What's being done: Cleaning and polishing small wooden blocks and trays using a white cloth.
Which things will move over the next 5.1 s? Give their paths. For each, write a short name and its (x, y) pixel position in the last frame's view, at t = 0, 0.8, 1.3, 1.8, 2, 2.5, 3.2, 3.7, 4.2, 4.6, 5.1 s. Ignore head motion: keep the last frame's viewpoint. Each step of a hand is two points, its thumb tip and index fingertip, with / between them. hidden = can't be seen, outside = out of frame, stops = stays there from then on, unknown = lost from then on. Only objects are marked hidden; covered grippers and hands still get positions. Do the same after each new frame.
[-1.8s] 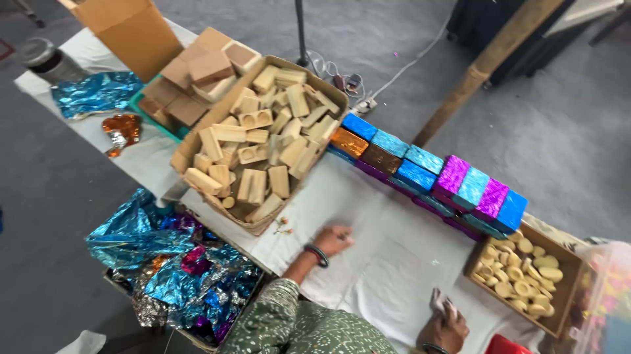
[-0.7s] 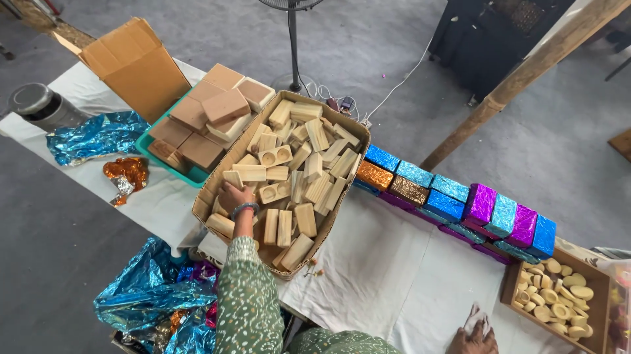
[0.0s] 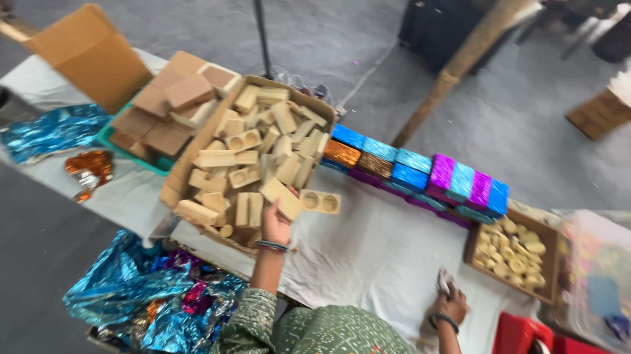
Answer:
wooden two-well box with swivel lid: (300, 201) (391, 259) (408, 240) (413, 233) (425, 239) (409, 252) (407, 250) (400, 254) (396, 233) (414, 240) (399, 241)
small white wiping cloth: (446, 283) (418, 275) (408, 272) (405, 265) (400, 287) (413, 259) (407, 263) (406, 257) (420, 275) (393, 272) (393, 270)
left hand: (279, 198)/(285, 187) (381, 247)/(384, 243) (402, 255)/(398, 242) (394, 231)/(406, 239) (401, 241)/(408, 225) (391, 240)/(406, 247) (390, 239)/(403, 246) (389, 243)/(398, 246) (376, 226)/(392, 231) (395, 241)/(397, 227) (381, 233)/(391, 235)
right hand: (445, 291)/(449, 282) (406, 285)/(418, 276) (397, 274)/(407, 274) (399, 273)/(399, 264) (398, 267)/(393, 265) (408, 269)/(408, 257) (410, 271)/(407, 262) (403, 269)/(402, 257) (429, 273)/(426, 262) (390, 277)/(392, 265) (392, 277)/(393, 271)

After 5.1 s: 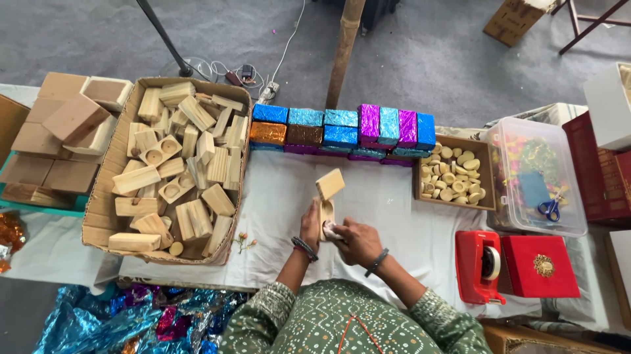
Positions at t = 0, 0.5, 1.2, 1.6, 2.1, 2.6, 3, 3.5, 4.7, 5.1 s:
wooden two-well box with swivel lid: (328, 203) (322, 202) (327, 203) (349, 221) (340, 216) (349, 226) (339, 217) (351, 230) (336, 200) (334, 208)
small white wiping cloth: (332, 231) (340, 229) (342, 249) (345, 200) (380, 205) (362, 215) (386, 218) (368, 204) (346, 213) (342, 228)
left hand: (313, 201)/(325, 199) (315, 202)/(323, 200) (318, 203)/(320, 199) (341, 223)/(340, 214) (332, 216)/(330, 205) (344, 225)/(350, 221) (332, 217)/(328, 201) (351, 233)/(355, 237) (332, 214)/(338, 207) (325, 209)/(335, 202)
right hand: (333, 238)/(333, 233) (340, 244)/(336, 227) (349, 255)/(344, 240) (345, 213)/(345, 194) (384, 200)/(386, 197) (382, 192)/(346, 194) (399, 203)/(389, 201) (365, 203)/(366, 201) (356, 229)/(344, 212) (343, 241)/(338, 226)

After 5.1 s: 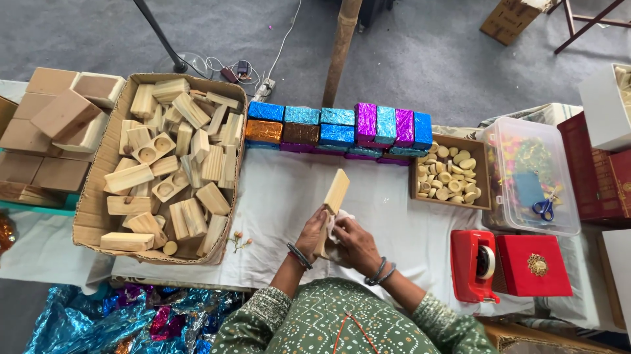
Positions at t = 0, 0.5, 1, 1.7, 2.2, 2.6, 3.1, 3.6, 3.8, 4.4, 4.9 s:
wooden two-well box with swivel lid: (330, 208) (342, 207) (328, 200) (321, 201) (312, 203) (314, 200) (329, 214) (315, 205) (316, 201) (327, 209) (303, 199)
small white wiping cloth: (339, 228) (351, 244) (338, 211) (335, 225) (333, 253) (330, 204) (337, 219) (342, 227) (349, 226) (347, 217) (338, 232)
left hand: (322, 209)/(332, 202) (336, 214)/(335, 193) (316, 203)/(327, 195) (308, 206)/(324, 200) (305, 201)/(319, 191) (309, 204)/(327, 198) (318, 210)/(332, 206) (307, 200)/(326, 197) (303, 196)/(328, 191) (323, 203)/(334, 203) (301, 193)/(309, 191)
right hand: (340, 242)/(335, 227) (350, 226)/(340, 221) (334, 235)/(333, 217) (330, 250)/(326, 237) (340, 237)/(330, 236) (326, 235)/(329, 214) (335, 236)/(328, 221) (349, 231)/(347, 224) (356, 225)/(351, 213) (340, 225)/(341, 211) (336, 239)/(337, 224)

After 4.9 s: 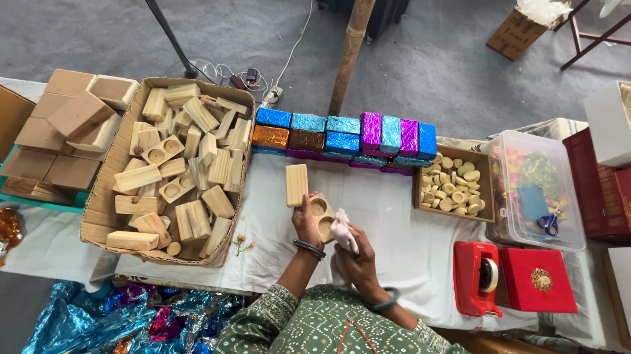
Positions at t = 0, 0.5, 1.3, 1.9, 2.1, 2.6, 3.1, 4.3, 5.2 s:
wooden two-well box with swivel lid: (309, 202) (336, 210) (331, 205) (333, 199) (314, 203) (328, 196) (332, 202) (338, 205) (334, 226)
small white wiping cloth: (343, 236) (379, 211) (375, 222) (341, 221) (360, 229) (335, 243) (335, 229) (348, 243) (347, 226)
left hand: (307, 196)/(315, 195) (330, 211)/(332, 201) (317, 206)/(324, 203) (326, 210)/(336, 204) (328, 212)/(314, 196) (332, 209)/(324, 192) (332, 206)/(332, 203) (330, 221)/(331, 198) (326, 213)/(339, 220)
right hand: (340, 243)/(342, 228) (376, 209)/(376, 197) (379, 219)/(380, 207) (346, 233)/(349, 213) (366, 235)/(361, 220) (331, 234)/(328, 224) (335, 245)/(324, 231) (339, 234)/(334, 223) (341, 238)/(334, 226)

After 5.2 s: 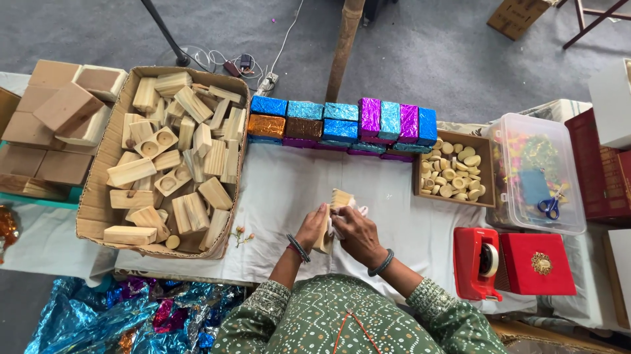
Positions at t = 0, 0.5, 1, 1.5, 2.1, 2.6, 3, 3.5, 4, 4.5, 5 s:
wooden two-well box with swivel lid: (331, 216) (329, 213) (328, 237) (328, 225) (334, 225) (335, 216) (336, 200) (325, 193) (326, 196) (310, 203) (343, 209)
small white wiping cloth: (345, 216) (355, 205) (344, 212) (347, 217) (348, 221) (363, 202) (369, 209) (354, 209) (355, 206) (344, 213) (385, 195)
left hand: (323, 204)/(336, 210) (318, 207)/(326, 203) (329, 211)/(342, 220) (318, 208)/(336, 213) (329, 216)/(347, 223) (334, 213)/(351, 214) (337, 198)/(348, 196) (327, 185)/(337, 184) (321, 191)/(345, 187) (305, 190)/(320, 180) (353, 223)/(350, 204)
right hand: (338, 228)/(332, 216) (354, 210)/(357, 194) (338, 206)/(342, 197) (347, 220)/(343, 206) (345, 233)/(344, 222) (365, 206)/(363, 195) (368, 199)/(370, 196) (328, 230)/(352, 207) (335, 234)/(352, 197) (324, 245)/(342, 204) (385, 206)/(392, 193)

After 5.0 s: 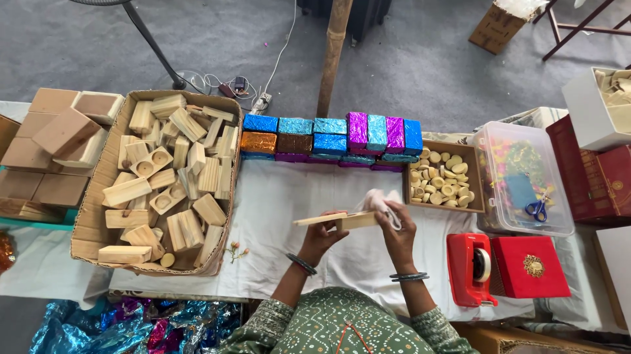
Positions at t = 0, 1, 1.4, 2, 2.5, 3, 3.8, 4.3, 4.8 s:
wooden two-well box with swivel lid: (337, 220) (321, 224) (322, 236) (322, 251) (329, 232) (337, 232) (338, 231) (335, 205) (341, 205)
small white wiping cloth: (377, 205) (377, 232) (395, 209) (365, 234) (379, 226) (375, 222) (357, 214) (328, 233) (335, 240)
left hand: (347, 234)/(344, 215) (331, 230)/(322, 219) (322, 235)/(320, 228) (322, 253)/(319, 245) (331, 232)/(328, 224) (339, 232)/(335, 216) (339, 229)/(336, 207) (331, 206)/(342, 213) (330, 206)/(335, 196)
right hand: (377, 215)/(384, 203) (397, 218)/(394, 214) (410, 213)/(404, 209) (381, 241)/(369, 226) (364, 249)/(375, 224) (375, 225)/(385, 212) (356, 224)/(354, 214) (337, 247)/(327, 236) (330, 239)/(330, 231)

